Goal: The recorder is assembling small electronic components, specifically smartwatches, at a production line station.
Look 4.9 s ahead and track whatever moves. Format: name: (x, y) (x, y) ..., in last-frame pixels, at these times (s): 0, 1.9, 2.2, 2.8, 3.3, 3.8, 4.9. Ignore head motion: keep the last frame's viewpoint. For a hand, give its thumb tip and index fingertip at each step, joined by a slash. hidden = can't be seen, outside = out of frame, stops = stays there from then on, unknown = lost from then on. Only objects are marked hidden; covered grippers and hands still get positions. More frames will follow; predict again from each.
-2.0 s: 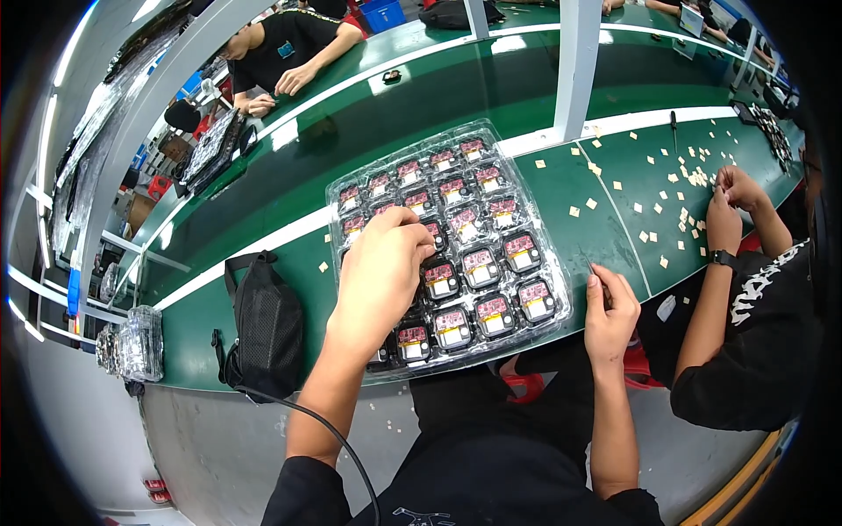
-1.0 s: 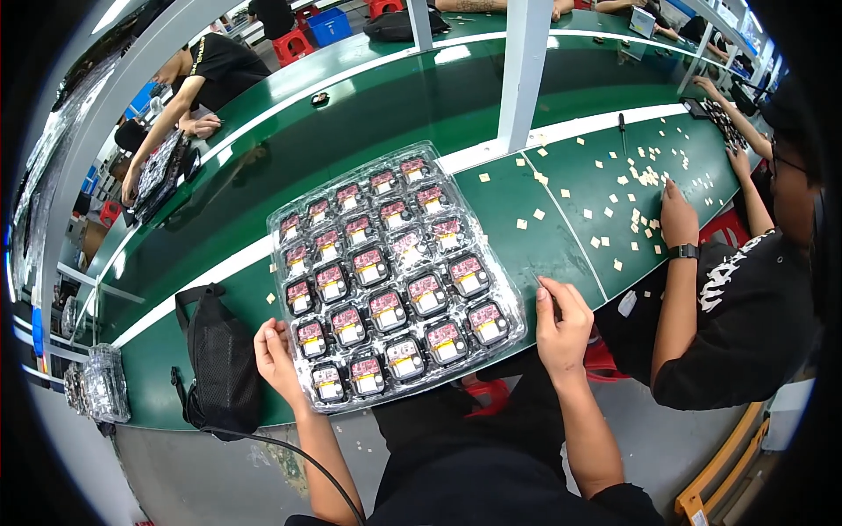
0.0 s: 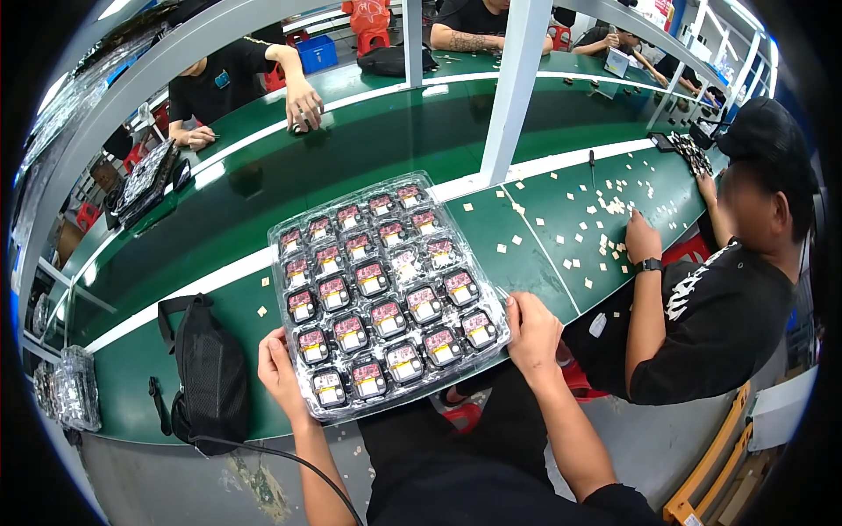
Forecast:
clear plastic tray of smartwatches: (382, 291) (375, 290) (374, 291) stops
metal tweezers: (503, 293) (499, 296) (498, 298) (509, 297) (502, 306) (501, 314) (486, 297)
left hand: (270, 337)/(290, 336) (266, 336)/(287, 332) (261, 340)/(282, 337) (258, 345)/(280, 342) stops
right hand: (513, 299)/(512, 301) (507, 301)/(507, 303) (505, 303)/(506, 303) (509, 301)/(511, 297) (501, 315)/(490, 284) (499, 325)/(489, 302) (496, 314)/(484, 281)

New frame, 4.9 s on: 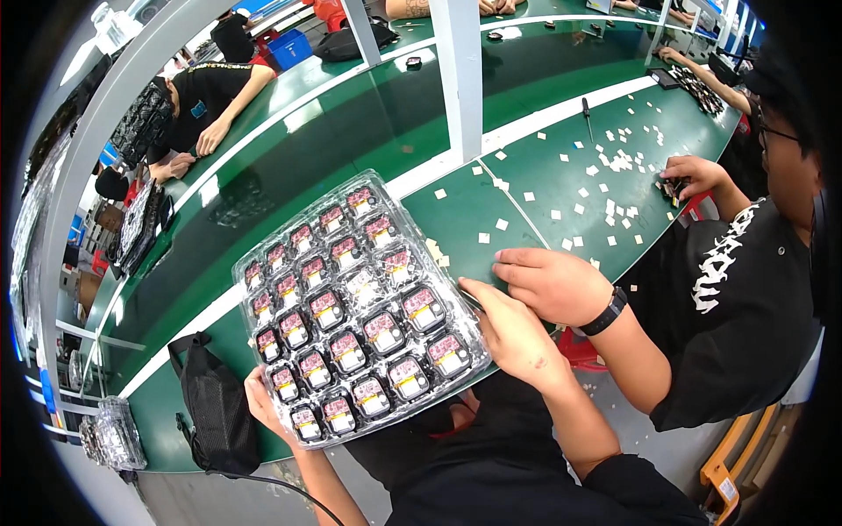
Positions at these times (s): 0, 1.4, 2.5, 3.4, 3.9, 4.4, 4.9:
metal tweezers: (471, 300) (463, 450) (419, 411) (420, 404) (444, 375) (372, 276) (368, 282)
black smartwatch with red circuit board: hidden (397, 441) (390, 431) (385, 427) (410, 386) (367, 290) (369, 292)
left hand: (248, 379)/(268, 369) (409, 474)/(378, 398) (382, 465)/(377, 395) (384, 459)/(368, 391) (418, 464)/(357, 428) (274, 442)/(251, 407) (341, 444)/(295, 401)
right hand: (484, 317)/(466, 282) (409, 475)/(422, 395) (430, 413)/(430, 403) (434, 409)/(432, 396) (420, 387)/(424, 361) (375, 282)/(369, 263) (381, 290)/(386, 279)

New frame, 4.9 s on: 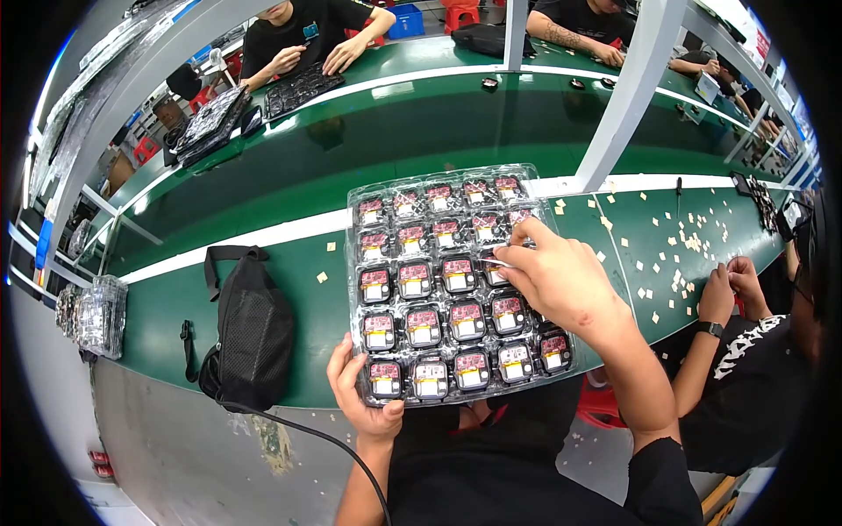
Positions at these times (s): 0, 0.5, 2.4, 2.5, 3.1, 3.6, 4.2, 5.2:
metal tweezers: (497, 260) (592, 305) hidden hidden hidden hidden hidden hidden
black smartwatch with red circuit board: hidden hidden hidden hidden hidden hidden (610, 289) (524, 435)
left hand: (407, 410)/(359, 353) (398, 421)/(354, 362) (383, 416)/(350, 361) (383, 416)/(350, 360) (382, 413)/(351, 361) (377, 412)/(350, 362) (375, 406)/(347, 360) (525, 455)/(545, 459)
right hand: (509, 272)/(515, 264) (593, 307)/(592, 300) (569, 331)/(570, 317) (570, 332)/(570, 318) (571, 331)/(572, 314) (568, 330)/(571, 312) (569, 325)/(572, 310) (523, 458)/(520, 411)

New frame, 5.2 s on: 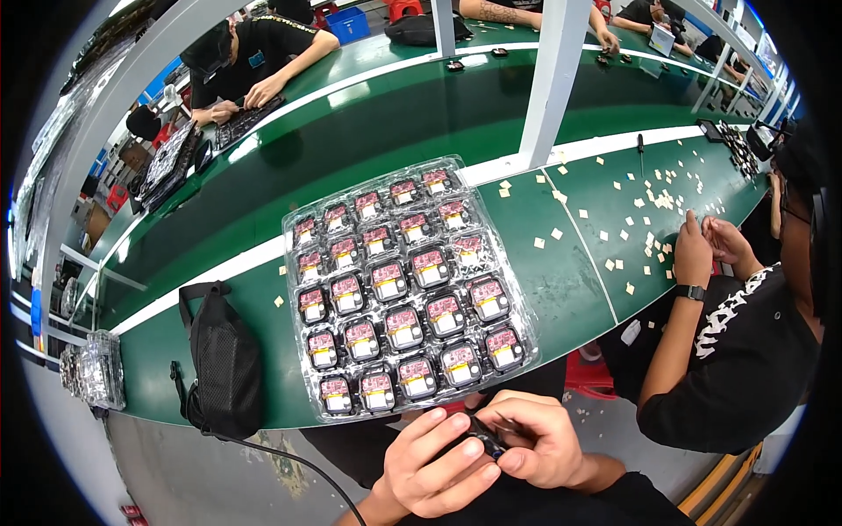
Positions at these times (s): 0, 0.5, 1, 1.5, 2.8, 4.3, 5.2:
metal tweezers: hidden (480, 434) (455, 419) (458, 414) (468, 413) hidden hidden
black smartwatch with red circuit board: (483, 438) (470, 456) (425, 438) (432, 434) (457, 446) (473, 252) (473, 252)
left hand: (489, 458)/(502, 465) (477, 455)/(459, 444) (411, 473)/(414, 399) (417, 464)/(425, 396) (474, 476)/(447, 436) (319, 414)/(298, 381) (306, 361)/(321, 350)
right hand: (479, 464)/(474, 414) (487, 472)/(457, 428) (466, 425)/(470, 408) (474, 417)/(474, 410) (471, 446)/(469, 415) (561, 255)/(556, 251) (538, 280)/(532, 274)

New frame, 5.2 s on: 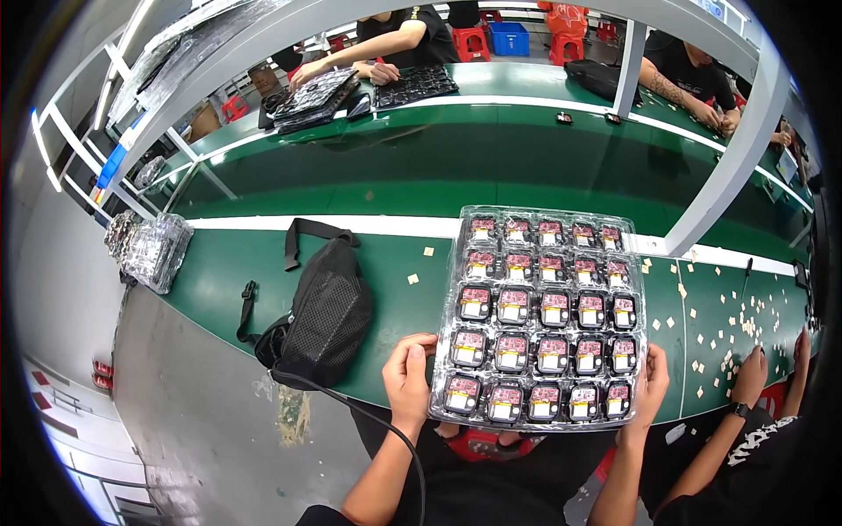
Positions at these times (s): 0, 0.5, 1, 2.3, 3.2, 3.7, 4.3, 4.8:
clear plastic tray of smartwatches: (549, 316) (550, 313) (550, 311) (541, 315) (517, 301) (508, 295) (506, 280) (506, 278)
metal tweezers: hidden hidden hidden hidden (578, 429) (607, 422) (611, 411) (604, 418)
left hand: (416, 344)/(431, 340) (420, 343)/(434, 338) (422, 339)/(431, 322) (400, 353)/(416, 335) (466, 405)/(402, 346) (454, 398)/(400, 338) (427, 382)/(394, 328) (435, 387)/(393, 327)
right hand: (640, 354)/(637, 347) (639, 353)/(637, 346) (633, 353)/(636, 343) (634, 379)/(634, 372) (579, 443)/(581, 437) (605, 440)/(610, 433) (607, 429)/(614, 422) (600, 436)/(608, 425)

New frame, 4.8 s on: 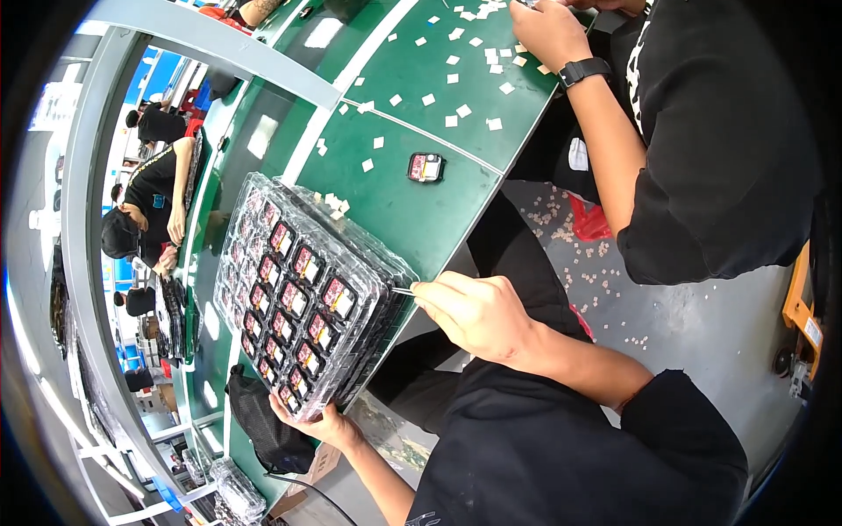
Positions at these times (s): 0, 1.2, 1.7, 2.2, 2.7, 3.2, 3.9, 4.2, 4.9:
metal tweezers: (405, 291) (402, 290) (413, 301) (423, 380) (436, 477) (389, 338) (373, 376) stops
black smartwatch with red circuit board: (425, 167) (425, 167) (425, 167) (426, 171) (375, 450) (340, 409) (352, 401) stops
left hand: (328, 392)/(270, 393) (312, 405)/(273, 393) (311, 409)/(276, 393) (339, 419)/(284, 410) (346, 459)/(415, 398) (346, 441)/(322, 377) (375, 430)/(335, 383) (377, 430)/(332, 386) (377, 425)/(328, 384)
right hand: (429, 302)/(420, 287) (426, 302)/(421, 289) (427, 305)/(422, 290) (435, 182)/(429, 144) (412, 435)/(379, 446) (400, 368)/(363, 327) (397, 370)/(376, 371) (394, 375)/(376, 367) (389, 373)/(373, 366)

